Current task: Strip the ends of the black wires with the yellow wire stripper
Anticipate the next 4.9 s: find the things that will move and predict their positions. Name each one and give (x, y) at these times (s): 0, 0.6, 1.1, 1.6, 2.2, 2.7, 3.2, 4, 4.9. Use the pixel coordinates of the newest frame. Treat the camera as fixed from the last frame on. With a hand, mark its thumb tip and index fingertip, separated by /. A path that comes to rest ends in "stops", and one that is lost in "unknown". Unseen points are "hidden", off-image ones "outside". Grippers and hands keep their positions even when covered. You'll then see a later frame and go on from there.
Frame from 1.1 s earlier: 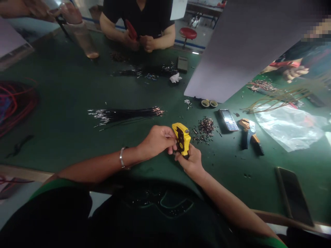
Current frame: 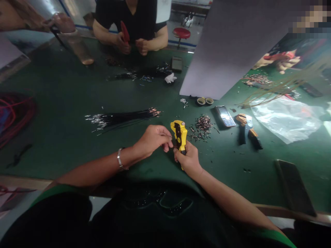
yellow wire stripper: (180, 138) (189, 132) (188, 135) (189, 133) (191, 133) (210, 127) (229, 135) (216, 142) (215, 142)
left hand: (172, 140)/(171, 139) (174, 134)/(173, 135) (178, 109)/(179, 108) (181, 103)/(183, 100) (185, 102)/(186, 100) (171, 115)/(176, 115) unknown
right hand: (174, 149)/(176, 149) (180, 146)/(181, 140) (179, 149)/(179, 142) (180, 147)/(180, 140) (181, 146)/(181, 139) (197, 138)/(198, 132) (213, 147)/(214, 140) (205, 159)/(205, 146) (203, 158)/(203, 148)

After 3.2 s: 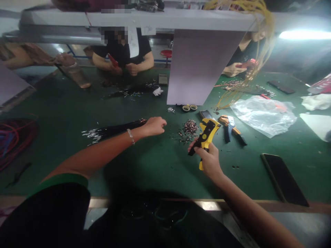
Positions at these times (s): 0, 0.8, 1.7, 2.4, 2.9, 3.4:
yellow wire stripper: (206, 135) (199, 143) (198, 144) (203, 142) stops
right hand: (195, 148)/(196, 141) (190, 160)/(191, 148) (190, 159)/(189, 150) (194, 158)/(193, 150) stops

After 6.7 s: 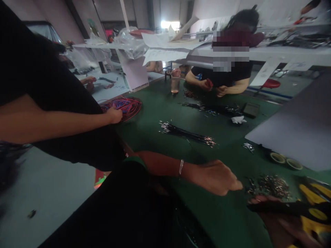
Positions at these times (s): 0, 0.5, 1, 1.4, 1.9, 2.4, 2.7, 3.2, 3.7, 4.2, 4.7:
yellow wire stripper: hidden hidden hidden (278, 199) (284, 196) (281, 195) (278, 195) (278, 196) (273, 194) (256, 190) (258, 190)
left hand: (223, 184)/(226, 189) (205, 164)/(206, 168) (221, 162)/(221, 167) (228, 161)/(229, 165) (243, 167)/(249, 174) (239, 164)/(245, 171) (238, 165)/(245, 171) (238, 171)/(244, 177) (238, 175)/(246, 182) (244, 183)/(251, 191) (250, 185)/(245, 192)

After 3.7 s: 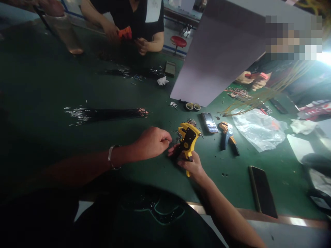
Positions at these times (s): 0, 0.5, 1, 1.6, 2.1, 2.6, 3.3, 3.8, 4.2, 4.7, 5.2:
yellow wire stripper: (188, 142) (179, 144) (180, 145) (180, 144) (179, 144) (181, 142) (182, 141) (187, 147) (188, 149) (189, 150) (189, 152)
short black wire: hidden hidden hidden hidden hidden (174, 141) (170, 137) (170, 131) (171, 133) stops
left hand: (166, 142)/(172, 143) (170, 146)/(176, 149) (174, 146)/(172, 153) (173, 147)/(171, 155) (172, 147)/(169, 154) (173, 144)/(176, 145) (168, 138)/(170, 139) (165, 128)/(165, 131) (166, 131)/(167, 134) (167, 134)/(168, 136) (166, 134)/(167, 137)
right hand: (178, 163)/(176, 149) (179, 160)/(179, 147) (182, 161)/(184, 145) (181, 161)/(182, 148) (181, 159)/(181, 153) (181, 156)/(185, 157) (180, 155)/(181, 153) (185, 168)/(178, 157) (186, 171)/(178, 161) (186, 173)/(178, 163) (185, 174)/(181, 168)

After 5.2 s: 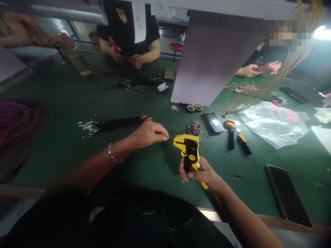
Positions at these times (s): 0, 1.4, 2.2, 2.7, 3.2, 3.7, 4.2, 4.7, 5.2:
yellow wire stripper: (191, 154) (185, 148) (195, 145) (192, 149) (190, 149) (192, 150) (191, 151) (189, 149) (194, 147)
short black wire: (171, 139) (168, 135) (170, 131) (173, 134) (175, 135) (175, 135) (175, 136) (175, 134) (178, 135)
left hand: (166, 138)/(168, 140) (168, 134)/(169, 137) (166, 131)/(167, 134) (168, 132)/(170, 133) (170, 134)/(173, 136) stops
right hand: (188, 177)/(184, 171) (183, 168)/(184, 165) (188, 166)/(187, 158) (189, 174)/(182, 163) (191, 175)/(181, 164) (190, 173)/(183, 165) (185, 173)/(185, 167) (184, 170)/(184, 164) (189, 168)/(189, 164)

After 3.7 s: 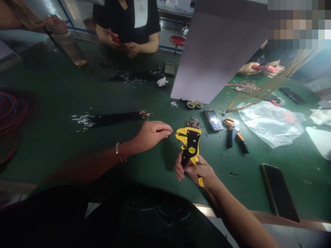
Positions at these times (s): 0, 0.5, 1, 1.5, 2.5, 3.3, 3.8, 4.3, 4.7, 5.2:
yellow wire stripper: (191, 147) (191, 149) (188, 147) (194, 144) (189, 146) (191, 152) (191, 152) stops
right hand: (188, 171)/(182, 163) (184, 171)/(183, 164) (182, 168)/(182, 162) (187, 165)/(188, 161) (186, 161)/(176, 147) (188, 171)/(178, 161) (188, 175)/(179, 163) (187, 175)/(178, 163) (187, 175)/(179, 165) (182, 176)/(181, 169)

